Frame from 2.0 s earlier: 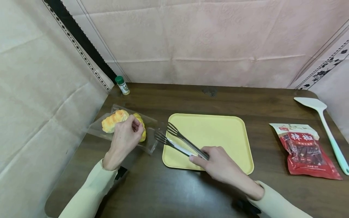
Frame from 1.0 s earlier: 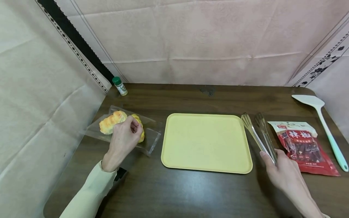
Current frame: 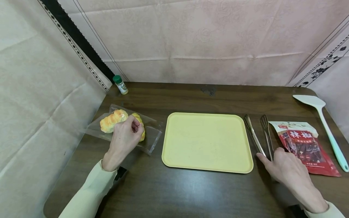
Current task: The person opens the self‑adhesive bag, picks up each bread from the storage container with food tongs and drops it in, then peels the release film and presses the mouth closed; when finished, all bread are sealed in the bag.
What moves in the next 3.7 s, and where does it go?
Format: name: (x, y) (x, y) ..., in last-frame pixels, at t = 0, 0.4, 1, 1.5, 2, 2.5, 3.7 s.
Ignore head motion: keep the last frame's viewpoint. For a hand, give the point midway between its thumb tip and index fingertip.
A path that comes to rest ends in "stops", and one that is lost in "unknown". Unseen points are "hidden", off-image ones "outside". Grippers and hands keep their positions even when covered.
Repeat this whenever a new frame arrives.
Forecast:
clear plastic bag of bread rolls: (124, 127) (124, 127) (124, 127) (123, 126) (126, 129) (134, 129) (132, 123)
left hand: (138, 126) (138, 127) (138, 129) (136, 130) (141, 114) (153, 117) (129, 95)
right hand: (266, 159) (265, 158) (166, 154) (137, 147) (137, 147) (138, 148) (159, 126)

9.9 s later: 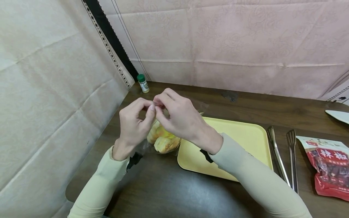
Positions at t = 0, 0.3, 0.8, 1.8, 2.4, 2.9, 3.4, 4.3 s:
thin clear release film strip: hidden hidden hidden (184, 100) (200, 103) (218, 105) (233, 109) (242, 116)
left hand: (152, 107) (153, 108) (150, 105) (145, 102) (142, 101) (141, 100) (140, 99) (136, 99)
right hand: (155, 106) (157, 107) (164, 100) (196, 99) (220, 101) (239, 103) (258, 109) (273, 116)

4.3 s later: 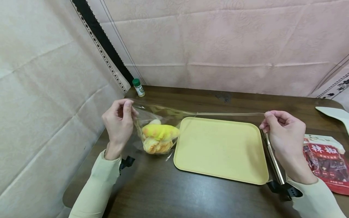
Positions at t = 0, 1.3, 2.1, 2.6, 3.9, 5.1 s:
thin clear release film strip: (231, 114) (235, 136) stops
left hand: (130, 102) (128, 102) (128, 101) (136, 106) (132, 111) (140, 117)
right hand: (262, 113) (243, 117) (179, 115) (182, 114) (184, 120) (171, 127)

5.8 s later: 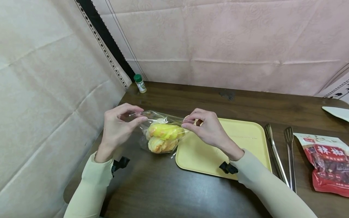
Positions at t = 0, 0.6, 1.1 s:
clear plastic bag of bread rolls: (162, 132) (155, 137) (154, 136)
left hand: (143, 116) (138, 111) (144, 107)
right hand: (181, 125) (175, 125) (175, 120)

